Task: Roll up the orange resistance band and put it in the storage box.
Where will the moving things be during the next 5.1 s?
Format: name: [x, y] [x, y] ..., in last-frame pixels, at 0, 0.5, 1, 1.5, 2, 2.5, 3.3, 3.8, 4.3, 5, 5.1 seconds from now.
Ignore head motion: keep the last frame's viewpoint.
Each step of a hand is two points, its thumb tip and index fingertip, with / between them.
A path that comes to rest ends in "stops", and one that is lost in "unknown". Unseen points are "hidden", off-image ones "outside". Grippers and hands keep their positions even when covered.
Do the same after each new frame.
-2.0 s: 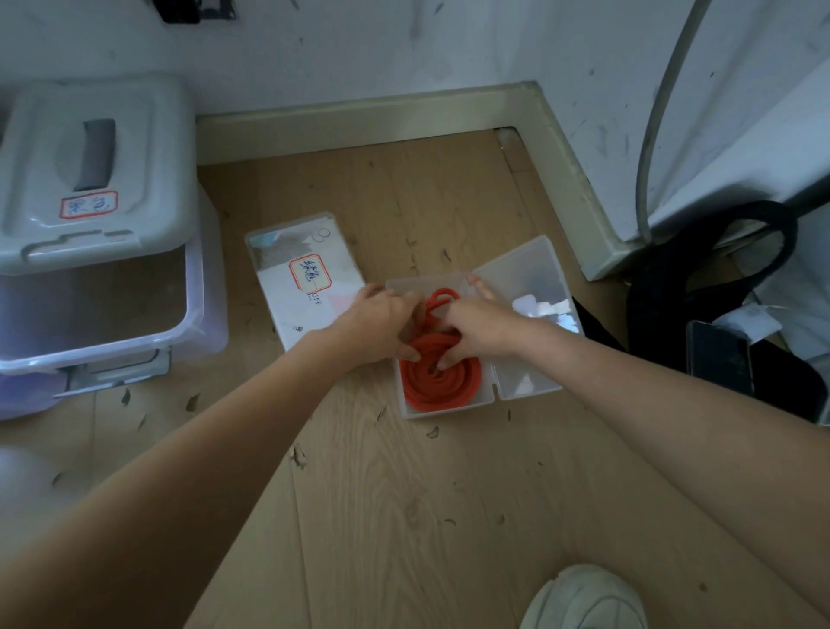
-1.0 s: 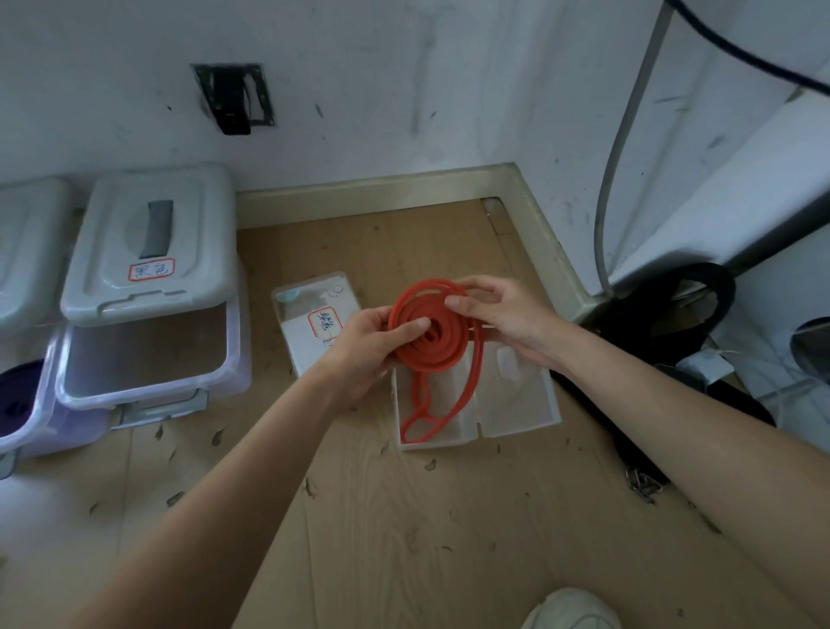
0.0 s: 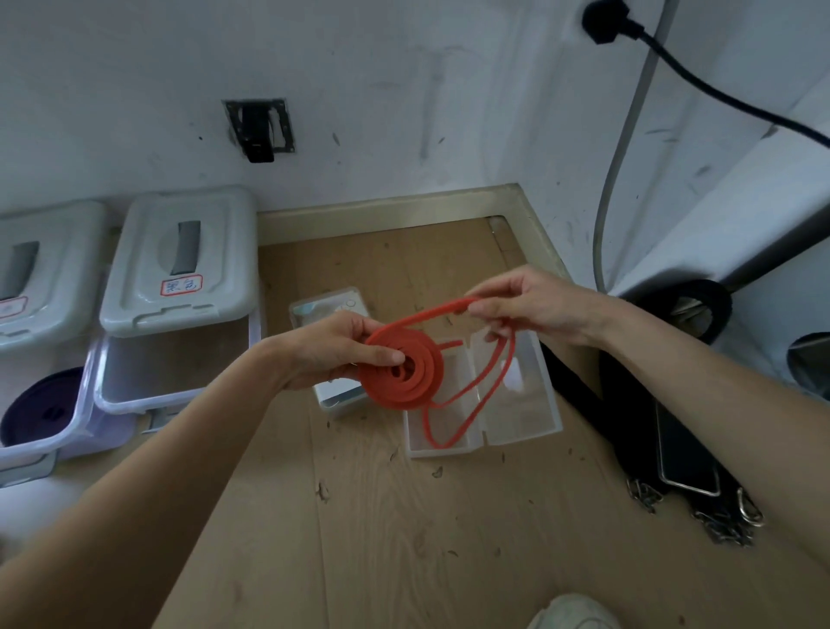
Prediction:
orange resistance band: [402, 367] [388, 303] [413, 289] [389, 312] [389, 298] [392, 321] [399, 333] [363, 324] [364, 298] [360, 343] [354, 346]
left hand: [402, 361]/[414, 358] [377, 293]/[392, 290] [402, 285]/[409, 280] [386, 285]/[385, 285] [370, 269]/[373, 274] [406, 291]/[403, 276] [421, 292]/[418, 280] [406, 286]/[406, 283] [373, 247]/[378, 247] [404, 296]/[410, 294] [398, 302]/[406, 299]
right hand: [470, 314]/[453, 314] [456, 303]/[457, 294] [426, 296]/[445, 271] [423, 308]/[436, 286] [415, 307]/[434, 293] [424, 311]/[419, 275] [426, 317]/[427, 290] [435, 322]/[430, 312] [419, 296]/[422, 280] [416, 317]/[405, 291] [423, 335]/[421, 323]

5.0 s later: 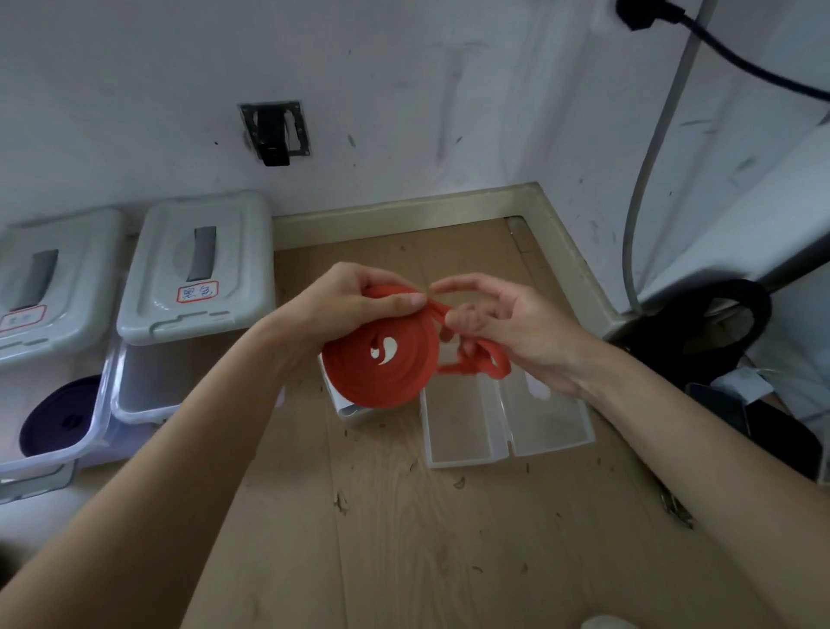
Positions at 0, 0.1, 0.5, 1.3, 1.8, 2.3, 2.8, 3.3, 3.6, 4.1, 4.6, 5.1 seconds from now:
orange resistance band: [383, 350] [376, 354] [345, 339] [427, 360] [442, 369] [456, 388] [458, 420] stops
clear plastic box with hinged lid: [498, 406] [498, 406] [498, 406] [498, 406] [498, 406] [498, 406] [498, 406] [498, 406] [498, 406] [498, 406] [505, 414] [460, 420]
left hand: [430, 300]/[434, 298] [424, 307]/[431, 304] [390, 290]/[399, 289] [419, 312]/[422, 320] [428, 322]/[431, 325] [435, 403]/[420, 372] [423, 406]/[430, 384] [425, 401]/[424, 363] [425, 398]/[425, 370] [423, 399]/[424, 367] [427, 424]/[434, 387] [428, 484]/[426, 439]
right hand: [443, 322]/[430, 294] [450, 342]/[446, 328] [444, 352]/[436, 318] [469, 366]/[457, 321] [462, 370]/[452, 354] [462, 375]/[459, 366] [459, 392]/[456, 392] [454, 396]/[450, 382] [456, 395]/[453, 357] [464, 365]/[460, 361] [518, 362]/[491, 344] [458, 430]/[443, 378]

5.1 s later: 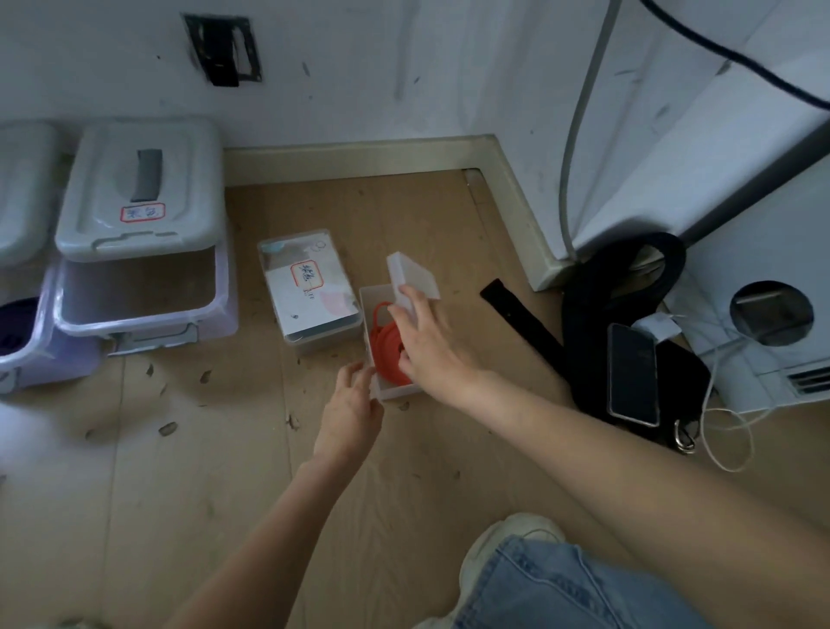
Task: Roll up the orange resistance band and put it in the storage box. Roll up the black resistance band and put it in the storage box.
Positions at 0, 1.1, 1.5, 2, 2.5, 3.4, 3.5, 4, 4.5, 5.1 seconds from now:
wide black resistance band: hidden outside outside [19, 614] outside hidden hidden hidden hidden hidden
clear plastic box with hinged lid: [399, 331] [432, 344] stops
left hand: [373, 399]/[374, 362] outside outside [86, 551]/[113, 522] outside unknown
right hand: [401, 348]/[390, 302] [50, 492]/[47, 457] outside [138, 571]/[137, 546] outside unknown

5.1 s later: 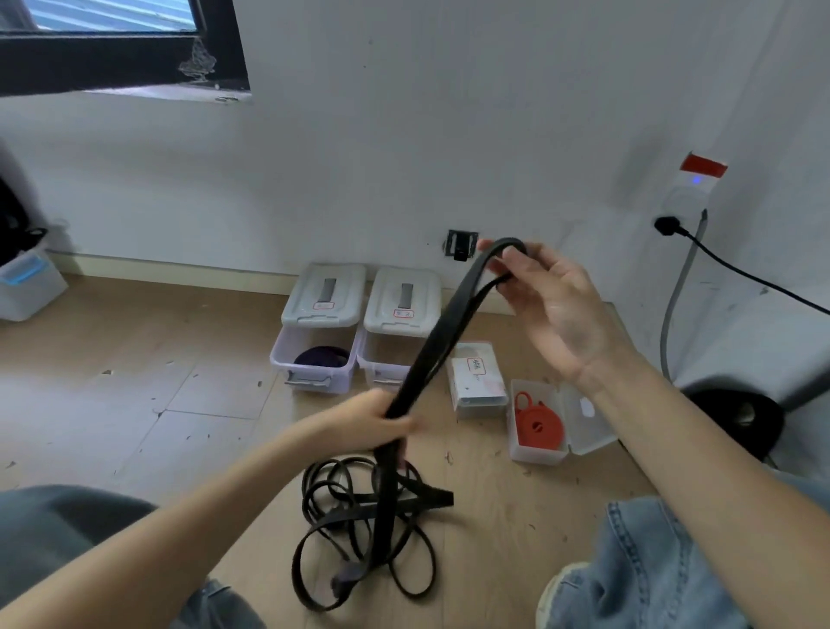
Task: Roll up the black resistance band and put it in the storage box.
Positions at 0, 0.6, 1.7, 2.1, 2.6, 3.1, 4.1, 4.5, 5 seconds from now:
wide black resistance band: [434, 350] [470, 356] [449, 361] [437, 351] [434, 308] [433, 334] [439, 328] [431, 258] [433, 316]
left hand: [432, 422]/[424, 435] [416, 358]/[419, 350] [439, 349]/[445, 337] [421, 344]/[432, 336] [422, 317]/[431, 308] [428, 348]/[435, 329] [428, 336]/[435, 313] [403, 256]/[419, 251] [423, 329]/[430, 304]
right hand: [508, 250]/[503, 242] [425, 342]/[441, 336] [428, 333]/[444, 316] [418, 351]/[420, 325] [438, 310]/[446, 287] [433, 332]/[415, 295] [440, 328]/[428, 303] [450, 285]/[459, 263] [442, 315]/[441, 291]

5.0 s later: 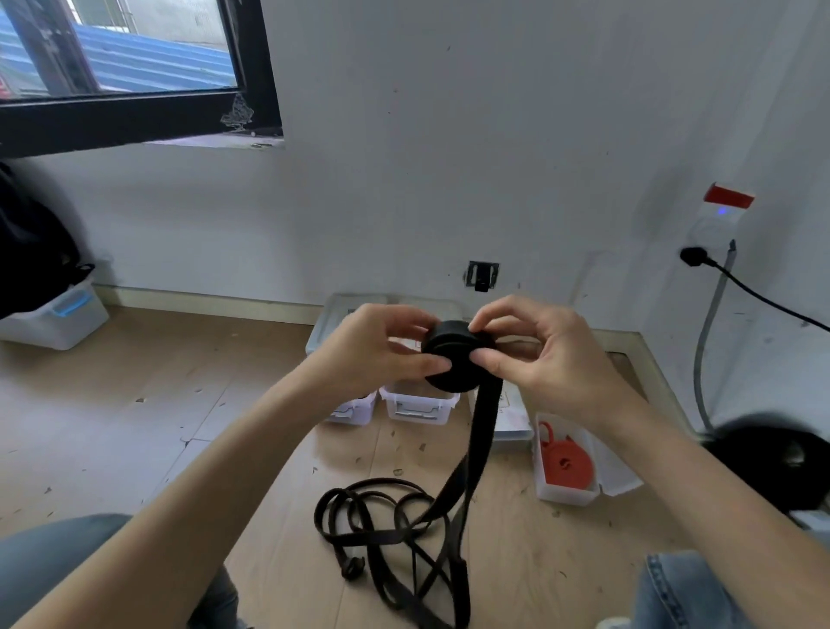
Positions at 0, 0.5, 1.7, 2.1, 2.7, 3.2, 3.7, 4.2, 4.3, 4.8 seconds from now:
wide black resistance band: [459, 357] [461, 304] [467, 251] [460, 362] [440, 304] [439, 378] [450, 335] [443, 305] [451, 316] [449, 321]
left hand: [449, 369]/[455, 344] [444, 320]/[450, 302] [459, 275]/[464, 238] [462, 364]/[473, 337] [421, 290]/[434, 283] [442, 376]/[452, 355] [442, 335]/[448, 316] [424, 302]/[438, 295] [438, 325]/[449, 313] [420, 317]/[433, 304]
right hand: [468, 355]/[468, 332] [482, 326]/[493, 306] [510, 273]/[510, 231] [481, 369]/[465, 329] [470, 338]/[481, 308] [458, 369]/[442, 317] [475, 337]/[481, 309] [477, 329]/[491, 305] [481, 325]/[497, 298] [487, 327]/[495, 307]

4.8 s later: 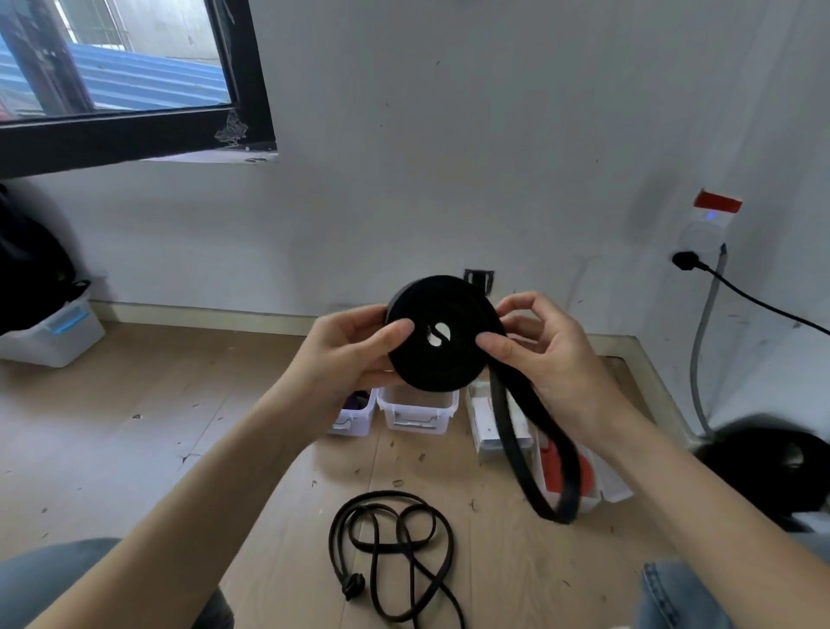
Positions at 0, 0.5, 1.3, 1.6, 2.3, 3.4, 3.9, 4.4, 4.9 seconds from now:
wide black resistance band: [442, 333] [464, 403] [443, 399] [422, 391] [401, 396] [408, 399] stops
thin black knotted resistance band: [392, 551] [392, 551] [392, 551] [392, 551] [392, 551] [392, 551] [392, 550] [388, 541] [386, 534]
left hand: [412, 331]/[426, 316] [442, 397]/[453, 369] [431, 374]/[433, 349] [410, 367]/[417, 364] [395, 388]/[391, 381] [385, 424]/[386, 397] [363, 580]/[338, 556] [319, 506]/[336, 486] [353, 537]/[365, 515]
right hand: [479, 339]/[487, 318] [455, 381]/[461, 354] [466, 378]/[444, 331] [436, 377]/[442, 356] [391, 420]/[414, 377] [408, 402]/[422, 395] [383, 594]/[389, 575] [398, 535]/[392, 497] [441, 615]/[447, 603]

